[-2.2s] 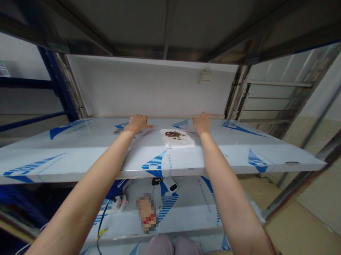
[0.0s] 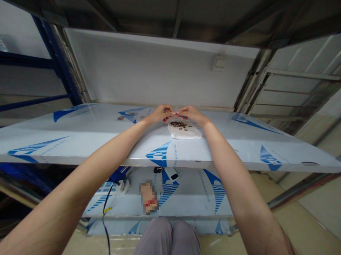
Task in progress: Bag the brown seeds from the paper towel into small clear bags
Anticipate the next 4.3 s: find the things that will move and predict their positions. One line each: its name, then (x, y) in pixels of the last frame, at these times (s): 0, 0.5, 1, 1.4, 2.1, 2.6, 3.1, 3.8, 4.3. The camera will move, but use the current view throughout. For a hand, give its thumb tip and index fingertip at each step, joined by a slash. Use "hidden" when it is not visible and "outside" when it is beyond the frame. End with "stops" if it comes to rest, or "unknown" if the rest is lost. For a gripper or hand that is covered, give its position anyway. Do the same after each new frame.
small clear plastic bag: (170, 117) (178, 117) (177, 118) (179, 114) (174, 111) (178, 109) (177, 108) (183, 108) (184, 109)
left hand: (177, 114)/(173, 116) (176, 115)/(173, 119) (170, 113)/(169, 116) (174, 108)/(172, 111) (169, 110)/(167, 107) (173, 110)/(170, 99) (172, 116)/(171, 118) (175, 114)/(174, 116) (177, 115)/(173, 120)
right hand: (175, 113)/(174, 116) (178, 116)/(177, 120) (178, 118)/(177, 120) (180, 111)/(174, 107) (181, 108)/(178, 105) (181, 118)/(181, 117) (180, 117)/(179, 115) (181, 114)/(181, 110) (180, 115)/(181, 110)

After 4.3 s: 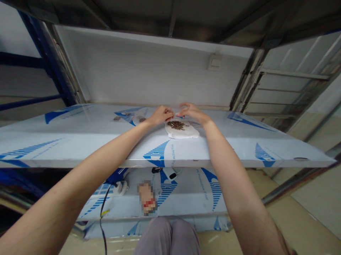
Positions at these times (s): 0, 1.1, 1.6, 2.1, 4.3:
small clear plastic bag: (142, 119) (143, 122) (146, 115) (173, 115) (167, 110)
left hand: (173, 114)/(170, 119) (150, 124)/(141, 121) (152, 113)/(149, 115) (171, 114)/(168, 118) (167, 110)/(166, 111)
right hand: (176, 115)/(178, 109) (196, 110)/(203, 105) (187, 109)/(188, 110) (169, 112)/(170, 117) (179, 105)/(173, 106)

